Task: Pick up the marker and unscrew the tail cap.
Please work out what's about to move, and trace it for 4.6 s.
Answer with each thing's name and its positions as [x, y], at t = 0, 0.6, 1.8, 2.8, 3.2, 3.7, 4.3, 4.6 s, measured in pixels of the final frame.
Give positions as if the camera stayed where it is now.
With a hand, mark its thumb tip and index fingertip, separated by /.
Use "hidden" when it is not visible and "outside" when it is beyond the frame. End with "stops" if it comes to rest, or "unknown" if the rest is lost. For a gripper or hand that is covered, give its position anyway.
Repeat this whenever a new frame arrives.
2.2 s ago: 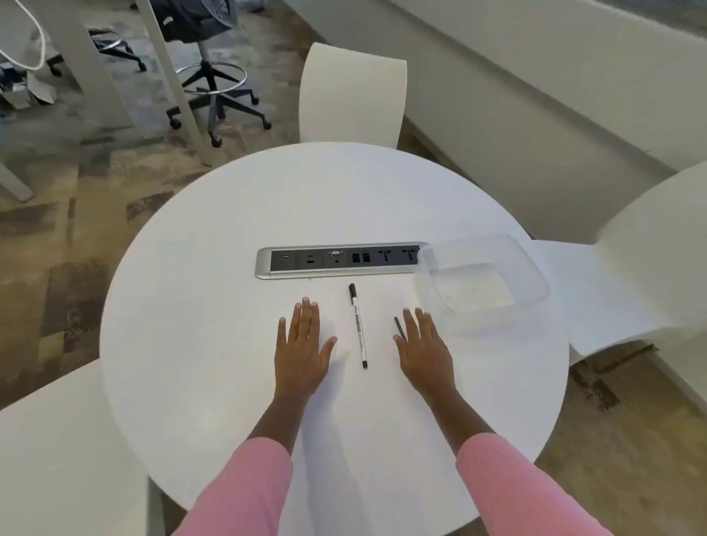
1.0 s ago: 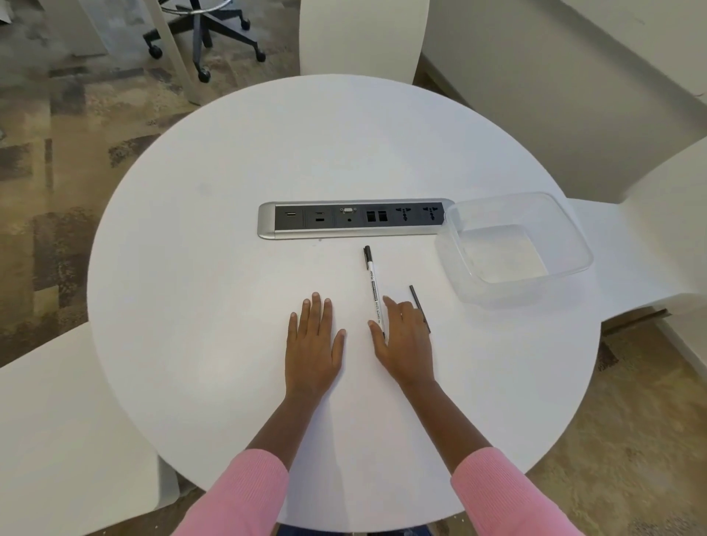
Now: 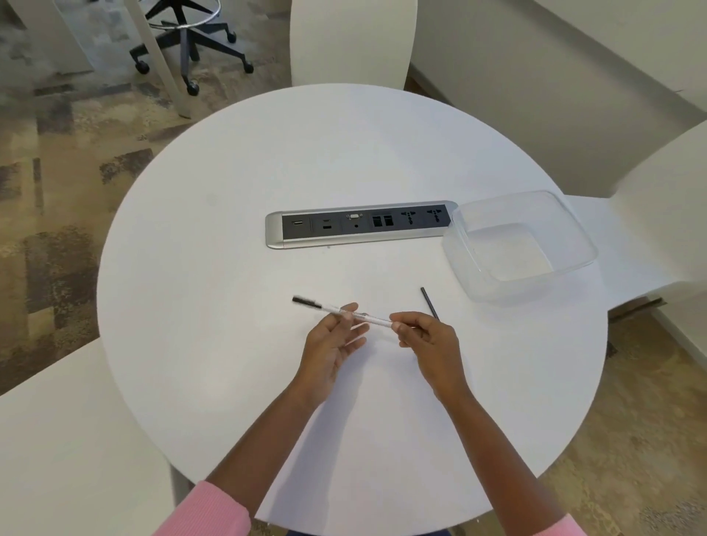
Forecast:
white marker with black cap: [344, 314] [357, 320] [363, 291] [360, 296] [356, 286] [355, 284] [363, 288] [366, 288]
short black tail cap: [412, 328] [420, 317] hidden hidden hidden [426, 288] hidden hidden
left hand: [351, 315]/[360, 309] [364, 315]/[370, 310] [390, 290]/[396, 296] [390, 287]/[396, 288] [391, 281]/[395, 286] [387, 276]/[392, 278] [394, 280]/[403, 284] [397, 282]/[406, 288]
right hand: [396, 324]/[391, 318] [423, 320]/[420, 316] [421, 312]/[425, 326] [431, 293]/[435, 300] [425, 293]/[431, 316] [427, 278]/[418, 289] [433, 292]/[434, 305] [428, 293]/[442, 319]

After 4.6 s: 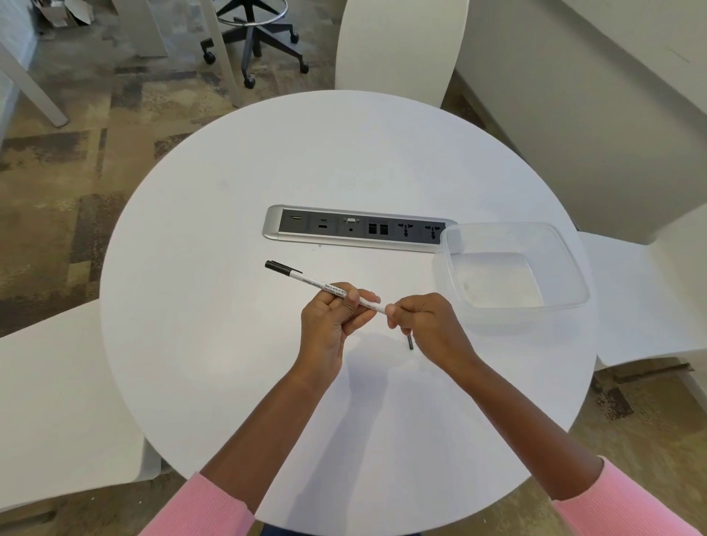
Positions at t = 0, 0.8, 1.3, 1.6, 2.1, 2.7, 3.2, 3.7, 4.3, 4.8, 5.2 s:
right hand: [386, 303]/[389, 330] [392, 305]/[397, 311] [391, 314]/[395, 332] [395, 298]/[388, 320] [397, 304]/[404, 311] [395, 309]/[401, 323] [392, 308]/[401, 312] [396, 302]/[404, 330] [401, 293]/[397, 316] [391, 309]/[399, 309] [396, 305]/[393, 314]

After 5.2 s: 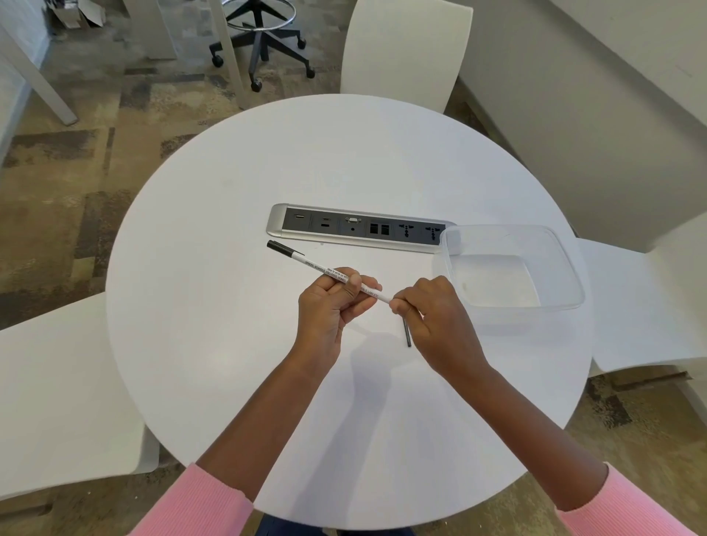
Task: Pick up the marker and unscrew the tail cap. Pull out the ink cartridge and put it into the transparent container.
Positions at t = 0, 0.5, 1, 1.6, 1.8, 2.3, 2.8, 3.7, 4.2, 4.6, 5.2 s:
white marker with black cap: [330, 273] [333, 269] [334, 271] [287, 266] [245, 243] [284, 262] [297, 272] [336, 301] [363, 310] [383, 297] [379, 300]
short black tail cap: [394, 304] [396, 304] [400, 301] [405, 302] [439, 310] [408, 315] [387, 315] hidden hidden hidden hidden
left hand: [358, 273]/[363, 276] [358, 270]/[362, 275] [360, 271]/[365, 275] [323, 267]/[320, 264] [272, 241]/[275, 245] [309, 261]/[311, 263] [320, 271]/[323, 272] [343, 300]/[355, 304] [345, 316]/[357, 329] [306, 321]/[318, 319] [314, 328]/[309, 304]
right hand: [395, 300]/[392, 309] [392, 297]/[402, 312] [392, 303]/[402, 306] [415, 305]/[422, 332] [445, 311]/[448, 337] [414, 321]/[407, 327] [391, 321]/[394, 319] [361, 285]/[342, 306] [360, 302]/[354, 309] [379, 293]/[373, 300] [372, 302]/[371, 303]

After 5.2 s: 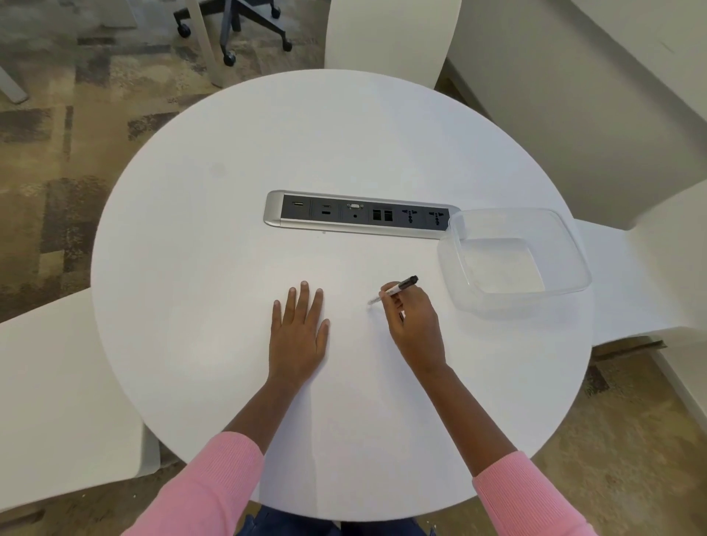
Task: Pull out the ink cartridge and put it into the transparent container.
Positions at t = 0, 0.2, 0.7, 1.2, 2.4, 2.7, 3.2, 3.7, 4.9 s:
white marker with black cap: [393, 291] [391, 292] [397, 290] [394, 296] [412, 247] [413, 229] [390, 298] stops
blue ink cartridge: hidden hidden hidden hidden [360, 303] [362, 298] [362, 298] [362, 298] [375, 285]
right hand: [387, 293]/[385, 294] [387, 293]/[384, 296] [390, 293]/[386, 295] [385, 300]/[386, 302] [406, 243]/[395, 256] [410, 224]/[395, 238] [384, 291]/[394, 289] [376, 292]/[387, 285] [386, 296]/[383, 290]

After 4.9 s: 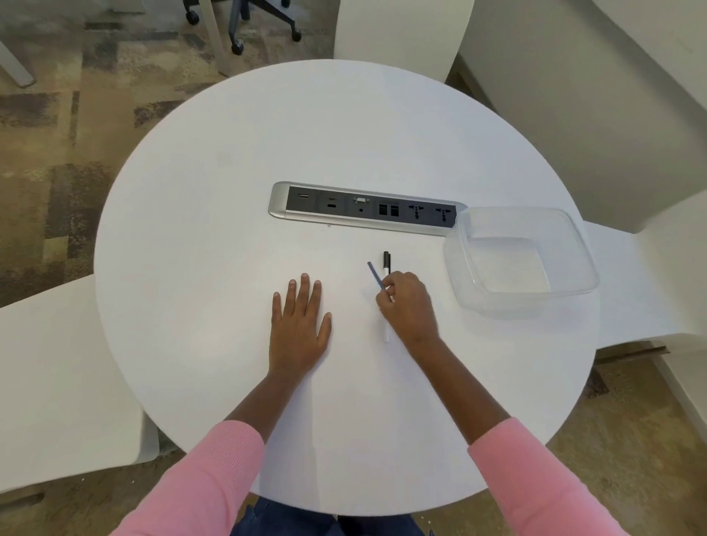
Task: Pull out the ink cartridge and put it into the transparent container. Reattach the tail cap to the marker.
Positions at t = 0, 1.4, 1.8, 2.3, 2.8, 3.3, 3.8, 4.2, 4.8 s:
white marker with black cap: [387, 296] [387, 296] [387, 296] [387, 296] [383, 292] [364, 285] [348, 282] [339, 288] [352, 287]
blue ink cartridge: [379, 281] [505, 265] stops
dark gray ink cartridge: [424, 306] [424, 306] [424, 306] [424, 306] [424, 306] [424, 306] [424, 306] [421, 305] [439, 268]
left hand: [324, 316]/[315, 284] [364, 301]/[346, 279] [363, 301]/[348, 276] [350, 302]/[347, 272] [348, 300]/[347, 272] [369, 287]/[381, 290] [360, 284]/[365, 287] [354, 287]/[356, 289] [361, 285]/[364, 284]
right hand: [390, 292]/[387, 286] [524, 260]/[513, 256] [494, 235]/[486, 231] [391, 302]/[386, 300] [387, 312]/[384, 298] [381, 300]/[380, 294] [432, 305]/[420, 301] [426, 317]/[425, 306] [418, 268]/[410, 271]

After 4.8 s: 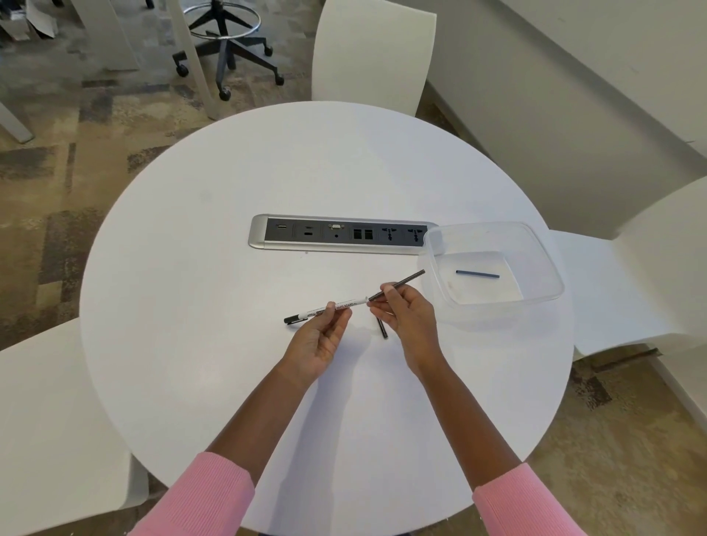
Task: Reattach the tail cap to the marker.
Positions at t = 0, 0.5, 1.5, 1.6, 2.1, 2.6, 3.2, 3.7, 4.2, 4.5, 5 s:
white marker with black cap: [327, 309] [328, 308] [320, 302] [318, 303] [313, 305] [317, 307] [312, 308] [313, 309] [317, 300] [319, 300] [316, 294]
short black tail cap: [382, 327] [382, 327] [382, 327] [380, 324] [375, 318] [373, 294] [375, 301] stops
left hand: [335, 307]/[337, 306] [339, 301]/[342, 302] [328, 295]/[332, 294] [327, 295]/[330, 295] [322, 298]/[325, 299] [329, 302]/[330, 304] [325, 303]/[327, 305] [326, 304]/[329, 305] [345, 296]/[350, 297] stops
right hand: [386, 286]/[378, 290] [370, 287]/[368, 284] [386, 328]/[390, 319] [381, 335]/[388, 325] [384, 328]/[384, 327] [384, 302]/[384, 297] [390, 307]/[386, 303] [384, 314]/[382, 309] [382, 314]/[376, 301] [383, 308]/[378, 299] [378, 308]/[371, 300]

